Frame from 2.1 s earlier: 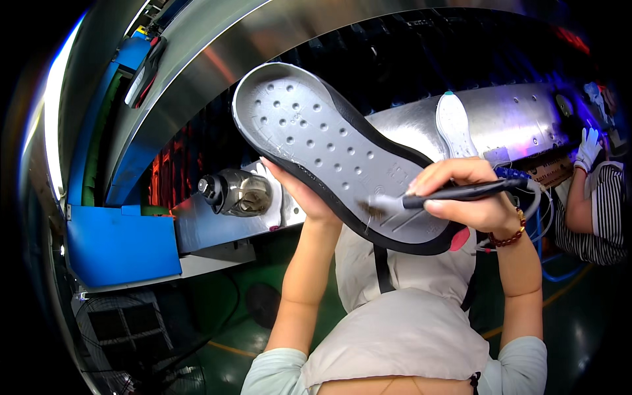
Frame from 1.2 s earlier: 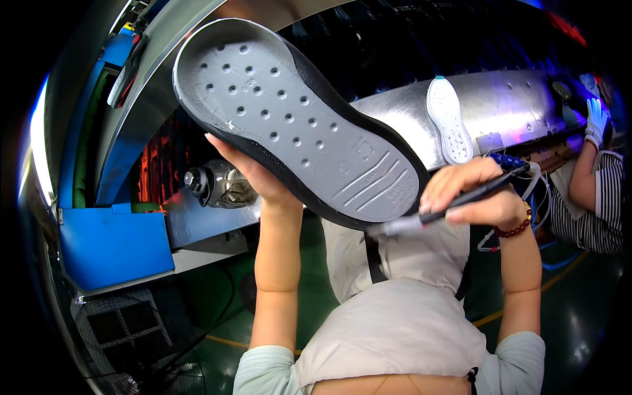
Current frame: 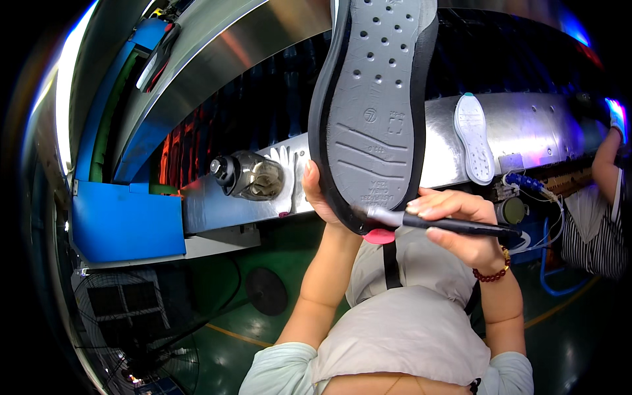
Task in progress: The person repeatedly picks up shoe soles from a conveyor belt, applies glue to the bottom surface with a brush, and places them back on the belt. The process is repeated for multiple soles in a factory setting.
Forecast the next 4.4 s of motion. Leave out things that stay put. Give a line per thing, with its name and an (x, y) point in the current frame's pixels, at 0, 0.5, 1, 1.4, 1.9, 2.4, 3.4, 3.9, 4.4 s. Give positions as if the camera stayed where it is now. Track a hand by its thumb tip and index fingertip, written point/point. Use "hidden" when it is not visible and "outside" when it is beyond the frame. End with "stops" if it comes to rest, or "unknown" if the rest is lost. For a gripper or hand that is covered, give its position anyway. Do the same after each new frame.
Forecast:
black-handled glue brush: (434, 223) (441, 213) (436, 214) (431, 228) (431, 230) (435, 225) (484, 218) (488, 224) (460, 167)
grey and black shoe sole with red tip: (375, 104) (380, 109) (387, 104) (391, 108) (403, 108) (417, 112) (423, 194) (408, 183) (392, 169)
left hand: (296, 169)/(338, 130) (303, 208)/(344, 154) (297, 199)/(361, 136) (296, 176)/(348, 135) (292, 174)/(342, 134) (297, 153)/(347, 127) (357, 173)/(386, 174) (326, 181)/(350, 169) (375, 144)/(413, 145)
right hand: (430, 234)/(425, 219) (448, 219)/(443, 206) (444, 224)/(440, 209) (430, 238)/(425, 219) (427, 245)/(420, 230) (429, 243)/(419, 227) (477, 231)/(465, 226) (480, 236)/(471, 225) (453, 174)/(447, 159)

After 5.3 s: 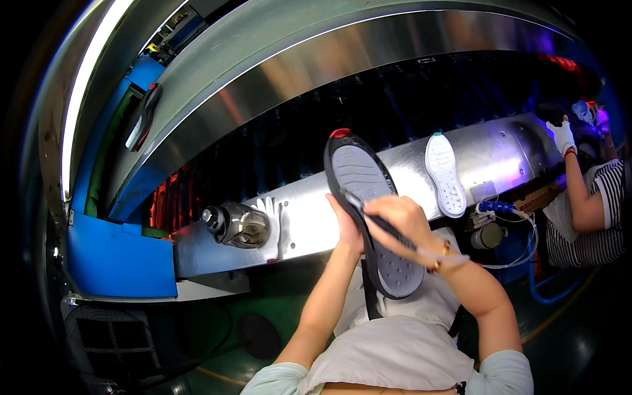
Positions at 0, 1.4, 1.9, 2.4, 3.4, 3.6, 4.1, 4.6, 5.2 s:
black-handled glue brush: (383, 225) (425, 238) (443, 252) (435, 233) (446, 260) (433, 256) (452, 241) (473, 248) (478, 230)
grey and black shoe sole with red tip: (370, 210) (334, 188) (318, 186) (321, 174) (405, 221) (403, 225) (388, 232) (385, 245) (374, 244)
left hand: (325, 196)/(364, 182) (276, 195)/(339, 141) (257, 199)/(315, 137) (262, 193)/(318, 144) (386, 208)/(398, 224) (386, 211)/(396, 227) (359, 223)/(372, 231) (333, 250)/(354, 244) (321, 245)/(336, 248)
right hand: (374, 224)/(373, 213) (415, 249)/(408, 237) (440, 270)/(432, 256) (439, 241)/(431, 228) (438, 275)/(425, 271) (431, 266)/(420, 263) (450, 253)/(437, 249) (468, 259)/(459, 256) (473, 244)/(461, 235)

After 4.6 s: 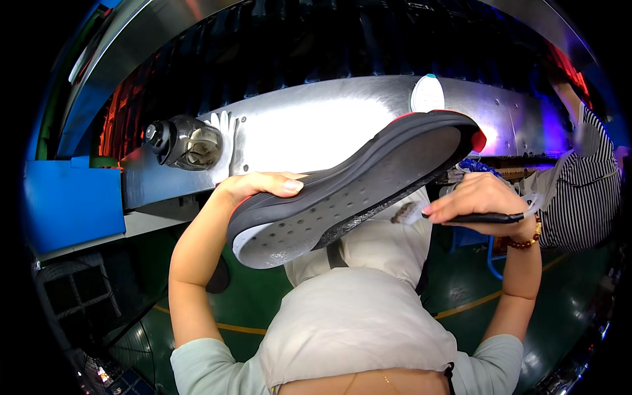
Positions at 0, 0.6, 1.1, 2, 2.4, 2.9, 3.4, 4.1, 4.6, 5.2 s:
black-handled glue brush: (457, 216) (467, 197) (441, 134) (456, 163) (447, 165) (463, 172) (462, 159) (493, 180) (486, 169) (432, 102)
grey and black shoe sole with red tip: (355, 190) (342, 185) (366, 162) outside stops
grey and black shoe sole with red tip: hidden hidden hidden hidden hidden hidden hidden (361, 6) (343, 148) (374, 159)
left hand: (294, 189)/(320, 183) (280, 181)/(298, 184) (330, 159)/(358, 165) outside unknown
right hand: (450, 226)/(440, 221) (457, 211)/(447, 197) (435, 134)/(438, 122) (464, 166)/(457, 156) (455, 166)/(449, 159) (463, 174)/(458, 164) (457, 161)/(456, 151) (492, 181)/(495, 171) (490, 174)/(488, 158) (422, 102)/(416, 89)

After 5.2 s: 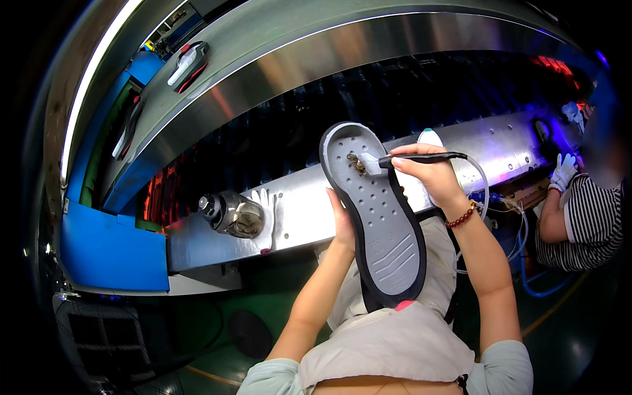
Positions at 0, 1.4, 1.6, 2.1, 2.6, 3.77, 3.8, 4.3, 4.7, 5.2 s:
black-handled glue brush: (405, 160) (411, 193) (414, 223) (420, 232) (429, 217) (412, 222) (411, 214) (414, 214) (419, 219) (414, 226)
grey and black shoe sole with red tip: (375, 215) (346, 194) (333, 191) (316, 176) (312, 170) (360, 142) (361, 141) (363, 140) (369, 147) (373, 146)
left hand: (330, 187)/(381, 175) (285, 187)/(319, 151) (268, 189)/(303, 151) (255, 178)/(290, 141) (245, 167)/(279, 130) (298, 185)/(332, 161) (299, 184)/(333, 160) (299, 200)/(338, 172) (344, 225)/(368, 177) (296, 190)/(352, 165)
right hand: (397, 163)/(392, 154) (399, 205)/(391, 192) (407, 235)/(396, 224) (415, 244)/(408, 237) (431, 230)/(422, 216) (413, 227)/(406, 215) (415, 222)/(408, 209) (420, 219)/(415, 208) (423, 223)/(418, 212) (414, 235)/(410, 221)

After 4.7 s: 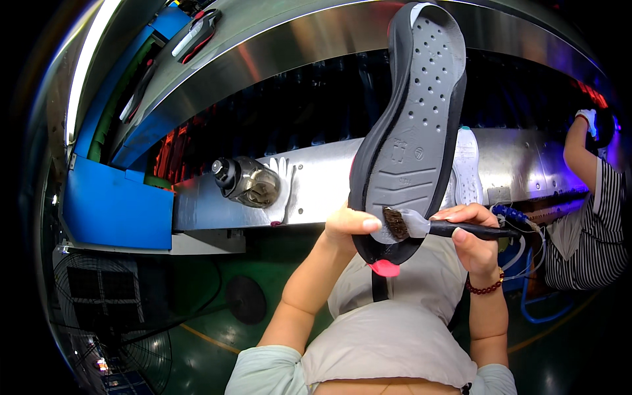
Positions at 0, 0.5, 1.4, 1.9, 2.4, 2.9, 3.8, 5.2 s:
black-handled glue brush: (449, 229) (443, 237) (442, 227) (468, 249) (475, 241) (488, 247) (421, 137) (448, 211)
grey and black shoe sole with red tip: (413, 140) (415, 139) (431, 146) (429, 201) (422, 203) (377, 173) (414, 172) (373, 146)
left hand: (372, 224)/(404, 173) (323, 173)/(389, 156) (332, 148)/(387, 142) (375, 181)/(401, 182) (357, 193)/(381, 194) (324, 158)/(359, 157) (366, 151)/(413, 155) (320, 142)/(365, 121)
right hand: (453, 235)/(450, 222) (441, 245)/(440, 230) (437, 242)/(430, 225) (453, 261)/(443, 251) (469, 250)/(460, 244) (481, 268)/(478, 246) (416, 137)/(418, 127) (441, 225)/(432, 210)

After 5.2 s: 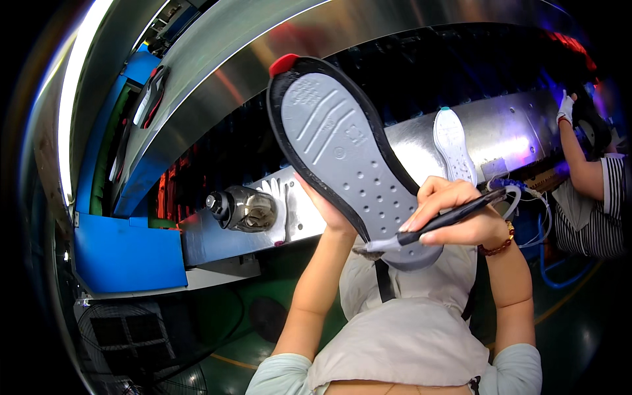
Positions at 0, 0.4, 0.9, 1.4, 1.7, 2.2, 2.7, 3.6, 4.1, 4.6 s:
black-handled glue brush: (430, 226) (447, 213) (448, 242) (434, 234) (442, 240) (482, 252) (481, 232) (495, 192) (474, 185) (435, 200)
grey and black shoe sole with red tip: (351, 163) (330, 155) (329, 155) (393, 129) (425, 159) (424, 211) (413, 211) (395, 200) (396, 187) (395, 183)
left hand: (296, 171)/(339, 139) (274, 170)/(310, 131) (261, 170)/(294, 129) (324, 194)/(369, 164) (349, 186)/(388, 171) (376, 202)/(395, 206) (352, 203)/(370, 205) (303, 201)/(326, 199) (324, 197)/(353, 193) (350, 193)/(380, 194)
right hand: (424, 241)/(412, 228) (434, 230)/(428, 216) (446, 258)/(436, 246) (433, 249)/(425, 235) (439, 257)/(431, 246) (472, 262)/(457, 261) (477, 238)/(466, 239) (493, 205)/(484, 194) (478, 198)/(462, 179) (428, 203)/(424, 189)

